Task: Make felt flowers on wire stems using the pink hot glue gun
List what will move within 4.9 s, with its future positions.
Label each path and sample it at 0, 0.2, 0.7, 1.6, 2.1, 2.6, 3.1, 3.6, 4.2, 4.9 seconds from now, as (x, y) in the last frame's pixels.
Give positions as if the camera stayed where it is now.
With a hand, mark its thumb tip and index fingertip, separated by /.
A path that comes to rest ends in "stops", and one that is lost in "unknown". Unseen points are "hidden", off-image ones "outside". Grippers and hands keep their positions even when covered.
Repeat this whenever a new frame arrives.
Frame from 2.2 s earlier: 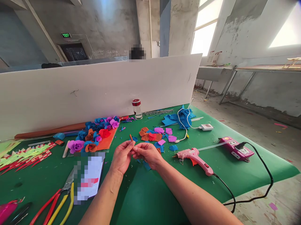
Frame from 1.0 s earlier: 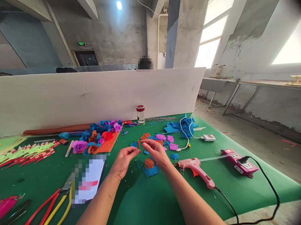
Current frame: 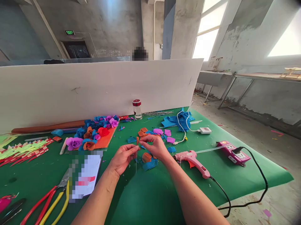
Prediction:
wire stem with orange-brown felt tip: (137, 152) (136, 154) (137, 152) (135, 145) (135, 145) (136, 142) (141, 148) (139, 145) (141, 148) (140, 148)
right hand: (140, 142)/(139, 144) (139, 144)/(138, 145) (140, 140)/(138, 147) (135, 147)/(132, 142) (137, 145)/(133, 144) (142, 137)/(140, 137) (138, 143)/(139, 144) (144, 134)/(137, 142) (139, 144)/(140, 146) (138, 142)/(138, 146)

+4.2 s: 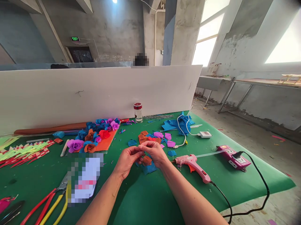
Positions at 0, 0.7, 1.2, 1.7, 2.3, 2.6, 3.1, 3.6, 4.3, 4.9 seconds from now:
right hand: (140, 146)/(141, 149) (139, 145)/(139, 149) (144, 140)/(140, 143) (141, 144)/(140, 147) (140, 145)/(141, 148) (140, 144)/(140, 149) (143, 141)/(143, 144) (140, 144)/(141, 146) (144, 139)/(141, 140) (145, 138)/(142, 143)

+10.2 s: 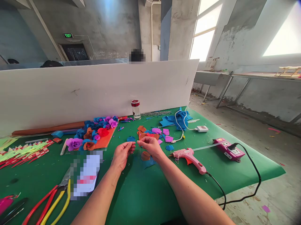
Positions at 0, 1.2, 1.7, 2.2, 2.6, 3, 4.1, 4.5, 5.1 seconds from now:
left hand: (134, 142)/(135, 143) (133, 142)/(136, 142) (136, 144)/(134, 144) (131, 141)/(130, 148) (133, 141)/(134, 141) (130, 140)/(131, 145) (130, 141)/(129, 142) (135, 142)/(135, 144) (129, 140)/(128, 148)

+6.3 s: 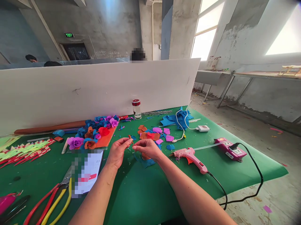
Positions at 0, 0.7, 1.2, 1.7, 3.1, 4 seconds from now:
wire stem with orange-brown felt tip: (132, 143) (135, 143) (136, 144) (137, 142) (138, 139) (132, 139)
left hand: (133, 140)/(132, 141) (136, 144)/(138, 143) (136, 145)/(136, 147) (135, 144)/(135, 145) (133, 142)/(134, 139) (134, 140)/(134, 141)
right hand: (132, 147)/(133, 149) (135, 144)/(137, 146) (137, 146)/(137, 147) (136, 143)/(137, 145) (137, 140)/(137, 143) (139, 138)/(140, 141)

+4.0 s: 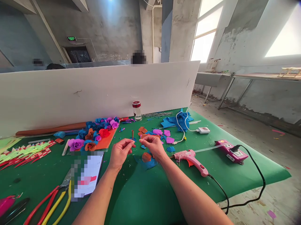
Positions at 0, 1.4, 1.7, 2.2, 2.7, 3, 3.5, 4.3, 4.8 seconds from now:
wire stem with orange-brown felt tip: (132, 141) (139, 147) (139, 147) (137, 145) (138, 146) stops
left hand: (135, 142)/(135, 143) (142, 147)/(142, 147) (142, 147)/(141, 148) (139, 145)/(138, 147) (141, 146)/(140, 148) stops
right hand: (139, 140)/(140, 143) (138, 142)/(140, 144) (138, 142)/(139, 145) (145, 134)/(144, 142) (140, 139)/(139, 142) (139, 142)/(140, 144) stops

